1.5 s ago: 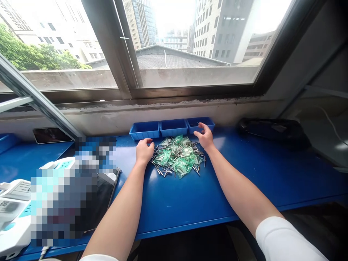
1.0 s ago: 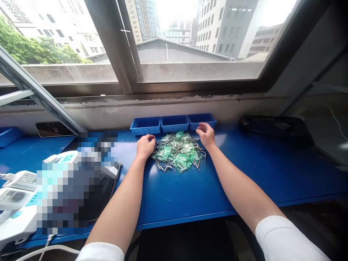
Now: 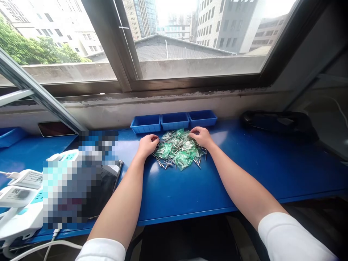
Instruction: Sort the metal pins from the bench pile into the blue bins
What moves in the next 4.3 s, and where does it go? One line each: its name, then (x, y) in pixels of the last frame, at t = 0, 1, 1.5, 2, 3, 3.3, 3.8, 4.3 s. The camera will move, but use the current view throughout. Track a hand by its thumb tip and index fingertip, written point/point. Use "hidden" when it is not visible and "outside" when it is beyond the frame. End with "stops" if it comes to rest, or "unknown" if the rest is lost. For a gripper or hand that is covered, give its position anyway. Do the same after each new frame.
small green plastic packet: (183, 135) (175, 133) (149, 120) (151, 123) stops
small green plastic packet: hidden hidden (180, 133) (180, 133) (180, 133) (181, 134) (185, 127) (178, 135)
left hand: (158, 139)/(160, 139) (172, 137)/(172, 134) (150, 126)/(142, 123) (144, 124)/(138, 119) (163, 135)/(164, 136) (164, 135)/(164, 136) (174, 134)/(172, 133) (172, 135)/(176, 133)
right hand: (190, 133)/(190, 134) (181, 135)/(181, 130) (191, 132)/(192, 127) (191, 134)/(190, 128) (185, 137)/(181, 130) (185, 134)/(183, 130) (189, 127)/(191, 127) (183, 134)/(180, 134)

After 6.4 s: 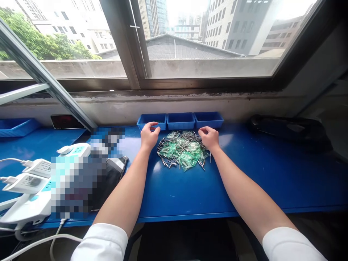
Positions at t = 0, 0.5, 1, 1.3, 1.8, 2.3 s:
small green plastic packet: (173, 136) (173, 136) (173, 135) (173, 133) (184, 136) (184, 134)
left hand: (159, 127)/(158, 124) (167, 133)/(165, 134) (172, 137)/(167, 139) (170, 136)/(167, 136) (179, 136)/(180, 132) (179, 136)/(179, 129)
right hand: (200, 131)/(198, 132) (197, 133)/(196, 133) (197, 132)/(196, 133) (197, 133)/(195, 134) (188, 138)/(183, 136) (186, 135)/(184, 138)

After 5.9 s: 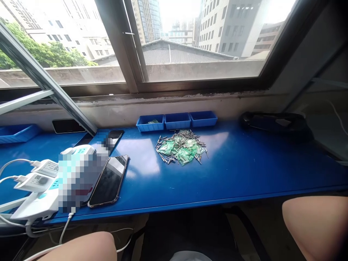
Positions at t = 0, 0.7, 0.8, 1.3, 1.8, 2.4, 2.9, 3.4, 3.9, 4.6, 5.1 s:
thin metal pin: hidden hidden hidden hidden hidden hidden (180, 133) (180, 131) (193, 122) hidden hidden

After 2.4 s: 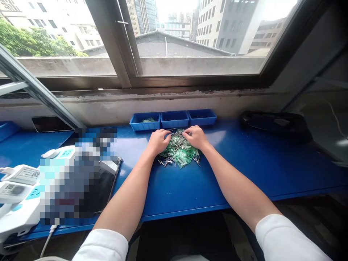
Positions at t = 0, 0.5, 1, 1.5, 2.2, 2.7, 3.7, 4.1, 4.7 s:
thin metal pin: hidden (178, 133) (178, 131) (191, 121) hidden hidden hidden hidden hidden
thin metal pin: hidden hidden hidden hidden hidden (188, 133) (178, 131) (179, 130) hidden
left hand: (170, 135)/(173, 133) (176, 134)/(178, 134) (175, 133)/(177, 135) (164, 129)/(162, 121) (166, 134)/(167, 133) (166, 134)/(167, 134) (174, 134)/(174, 138) (171, 130)/(172, 131) (157, 132)/(157, 133)
right hand: (184, 133)/(183, 135) (181, 134)/(181, 136) (182, 129)/(182, 134) (192, 123)/(193, 119) (194, 128)/(192, 126) (190, 133)/(189, 134) (182, 131)/(182, 135) (186, 130)/(184, 131) (195, 127)/(198, 116)

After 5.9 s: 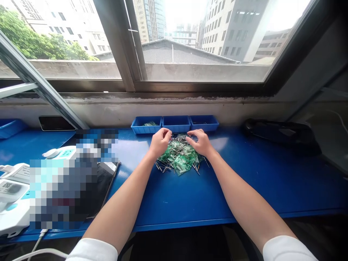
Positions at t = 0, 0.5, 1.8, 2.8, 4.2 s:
thin metal pin: (173, 134) (182, 137) hidden hidden hidden
thin metal pin: hidden hidden hidden (187, 141) (186, 130)
left hand: (171, 132)/(171, 135) (180, 139)/(180, 139) (163, 137)/(163, 137) (170, 141)/(171, 140) (173, 139)/(171, 132)
right hand: (188, 138)/(187, 135) (184, 140)/(184, 143) (197, 135)/(201, 124) (187, 142)/(187, 142) (189, 135)/(188, 134)

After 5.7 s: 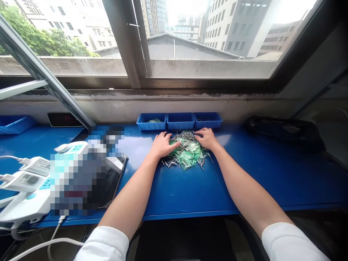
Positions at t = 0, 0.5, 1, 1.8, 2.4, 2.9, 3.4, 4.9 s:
thin metal pin: hidden (194, 135) (187, 135) (196, 123) hidden hidden hidden hidden
thin metal pin: hidden hidden hidden hidden hidden (169, 136) (181, 134) (196, 123)
left hand: (180, 142)/(172, 135) (175, 136)/(172, 133) (185, 139)/(185, 137) (174, 133)/(171, 127) (163, 133)/(164, 130) (167, 137)/(167, 138) (177, 134)/(178, 136) (173, 131)/(173, 128)
right hand: (196, 136)/(194, 134) (196, 135)/(195, 137) (190, 132)/(196, 142) (196, 131)/(196, 124) (201, 129)/(206, 117) (199, 132)/(198, 126) (188, 136)/(186, 130) (197, 131)/(196, 124)

